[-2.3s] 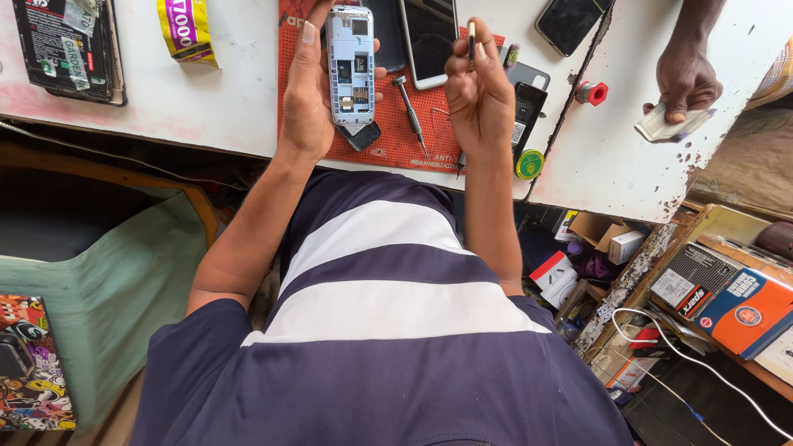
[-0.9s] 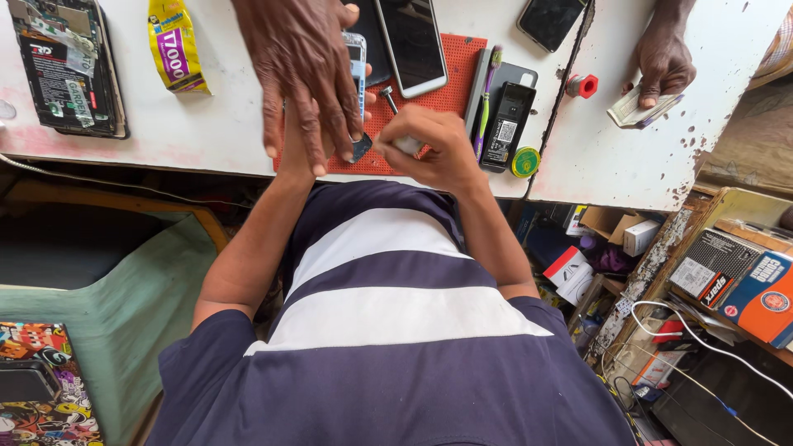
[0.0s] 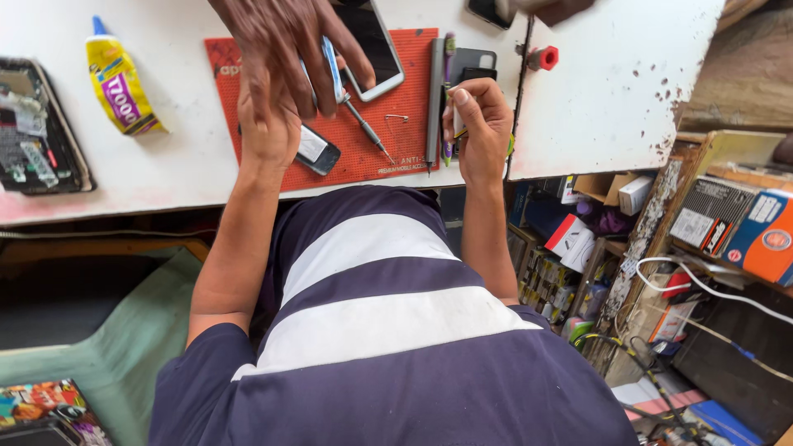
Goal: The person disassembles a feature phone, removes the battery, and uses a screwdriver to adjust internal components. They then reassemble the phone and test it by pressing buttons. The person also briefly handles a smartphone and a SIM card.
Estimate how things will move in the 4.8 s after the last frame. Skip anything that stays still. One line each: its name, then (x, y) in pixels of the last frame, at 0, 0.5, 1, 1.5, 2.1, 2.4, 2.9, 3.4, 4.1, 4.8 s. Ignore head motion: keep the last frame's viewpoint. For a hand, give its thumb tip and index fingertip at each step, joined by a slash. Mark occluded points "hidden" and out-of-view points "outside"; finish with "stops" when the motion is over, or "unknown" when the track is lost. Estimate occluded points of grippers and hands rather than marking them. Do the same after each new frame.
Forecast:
light blue feature phone with open back: (332, 68) hidden hidden hidden hidden hidden outside stops
yellow and white phone battery: (460, 129) (416, 138) (392, 148) (392, 146) (393, 145) (387, 134) (398, 119) (394, 121) (388, 115) (380, 53)
black feature phone body with screen: hidden (276, 48) (276, 48) (276, 48) (276, 48) (276, 48) (276, 48) (276, 48) (276, 48) (262, 79)
left hand: (256, 58)/(288, 23) (268, 50)/(272, 20) (275, 54)/(290, 42) (276, 57)/(292, 48) (281, 62)/(299, 55) (281, 66)/(301, 60) (277, 68)/(297, 61) (279, 68)/(299, 61) (272, 68)/(292, 62) (287, 104)/(237, 59)
right hand: (461, 92)/(455, 96) (411, 119)/(408, 119) (372, 147)/(369, 138) (373, 146)/(370, 139) (372, 145)/(369, 137) (384, 138)/(377, 113) (399, 125)/(403, 99) (396, 126)/(398, 100) (388, 116)/(389, 90) (382, 63)/(391, 28)

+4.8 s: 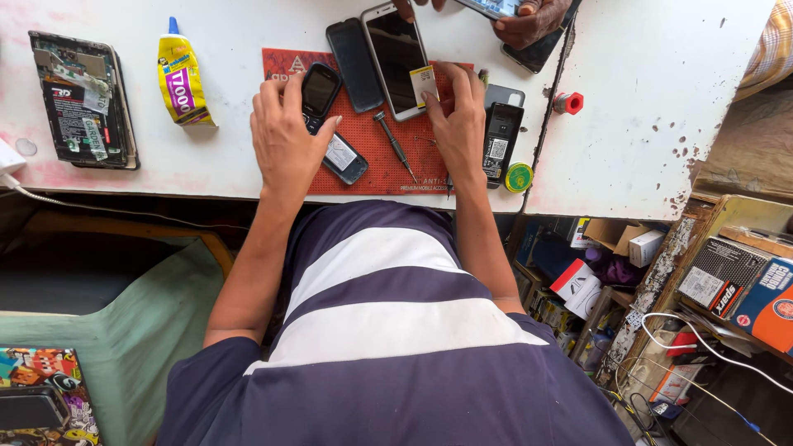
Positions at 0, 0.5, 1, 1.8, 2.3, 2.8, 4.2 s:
black feature phone body with screen: (316, 97) (296, 96) (349, 122) (370, 139) (375, 162) (380, 183) (391, 198)
black phone front housing with keypad: (316, 97) (291, 97) (344, 121) (366, 137) (369, 162) (373, 183) (385, 196)
black tweezers: hidden hidden hidden (475, 172) (484, 143) (495, 159) (516, 186)
left hand: (334, 121)/(297, 77) (308, 108)/(298, 75) (351, 132)/(327, 64) (374, 146)/(357, 86) (378, 181)/(363, 115) (378, 207)/(377, 129) (382, 233)/(403, 152)
right hand: (426, 95)/(438, 65) (392, 158)/(396, 130) (449, 161)/(451, 149) (484, 170)/(483, 158) (478, 152)/(490, 150) (500, 162)/(504, 143) (470, 186)/(478, 160)

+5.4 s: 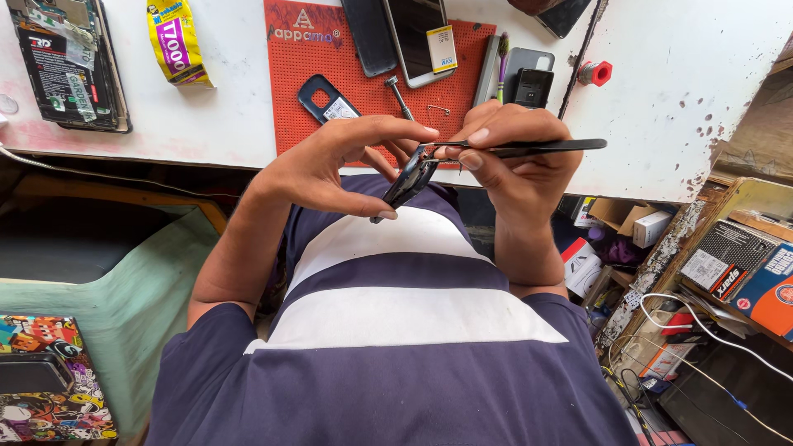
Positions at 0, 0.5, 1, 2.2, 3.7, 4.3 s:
black tweezers: (527, 147) (533, 157) (523, 150) (509, 148) (513, 156) (513, 140)
right hand: (461, 157)/(481, 140) (484, 181)/(494, 138) (458, 149)/(472, 142) (440, 150)/(454, 147) (449, 151)/(461, 145) (446, 141)/(463, 142)

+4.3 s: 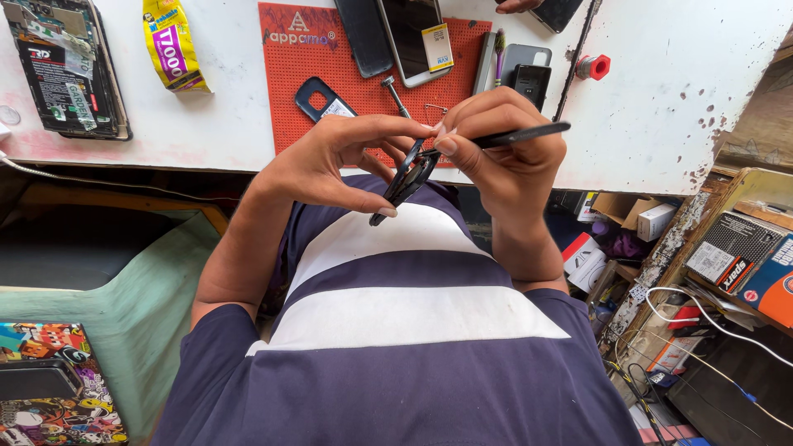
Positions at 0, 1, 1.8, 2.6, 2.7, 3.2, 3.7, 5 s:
black feature phone body with screen: (406, 180) (399, 164) (401, 104) (361, 85) (359, 83) (356, 89) (394, 87) (405, 83)
black phone front housing with keypad: (400, 176) (393, 164) (398, 104) (361, 84) (359, 82) (346, 85) (279, 93) (307, 89)
black tweezers: (506, 138) (499, 133) (471, 86) (416, 90) (405, 95) (401, 103) (438, 92) (452, 95)
left hand: (389, 212)/(427, 127) (394, 197)/(430, 115) (393, 127)/(410, 58) (370, 108)/(353, 34) (370, 104)/(345, 29) (368, 99)/(335, 26) (270, 83)/(263, 39) (294, 84)/(291, 34)
right hand: (437, 140)/(455, 141) (433, 146)/(452, 140) (448, 84)/(445, 86) (396, 99)/(391, 75) (383, 111)/(375, 80) (370, 127)/(366, 102) (409, 105)/(402, 84) (423, 106)/(414, 82)

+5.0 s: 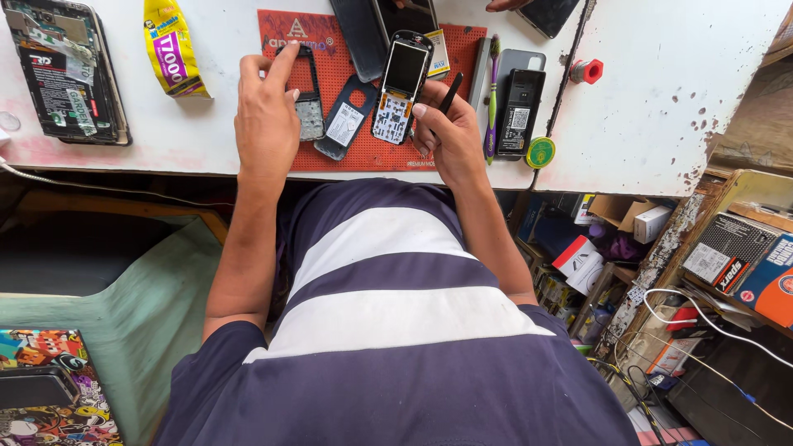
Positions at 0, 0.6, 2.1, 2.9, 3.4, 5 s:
black feature phone body with screen: (401, 88) (376, 74) (396, 60) (391, 59) (361, 57) (365, 78)
black phone front housing with keypad: (305, 95) (293, 64) stops
black tweezers: (447, 99) (453, 109) (452, 138) (453, 138) (451, 110) (401, 116)
left hand: (292, 90)/(288, 42) (375, 104)/(371, 60) (390, 94)/(381, 43) (391, 95)/(379, 48) (358, 93)/(344, 42) (415, 73)/(416, 47)
right hand: (419, 110)/(410, 87) (431, 118)/(419, 109) (429, 135)/(444, 122) (435, 132)/(451, 120) (435, 121)/(451, 100) unknown

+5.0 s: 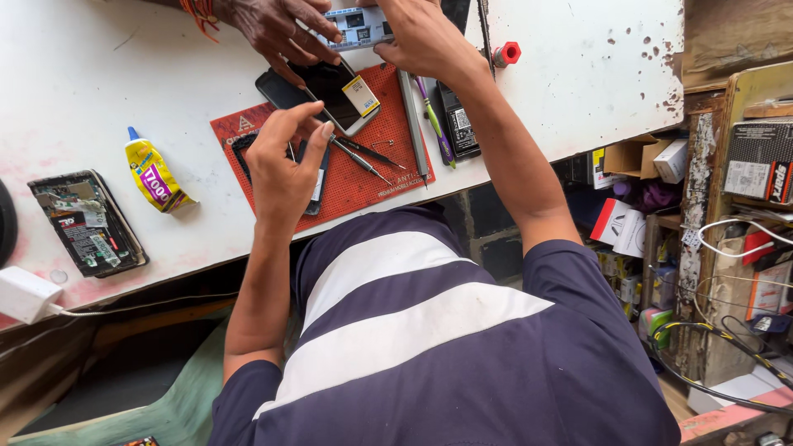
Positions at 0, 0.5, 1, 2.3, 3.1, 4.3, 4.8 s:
light blue feature phone with open back: hidden (358, 84) (369, 79) hidden (600, 113) stops
left hand: (328, 125)/(319, 105) (361, 119)/(348, 74) (358, 109)/(352, 87) (645, 155)/(649, 150) (707, 180)/(711, 176) (689, 168)/(694, 165) (689, 169)/(694, 165)

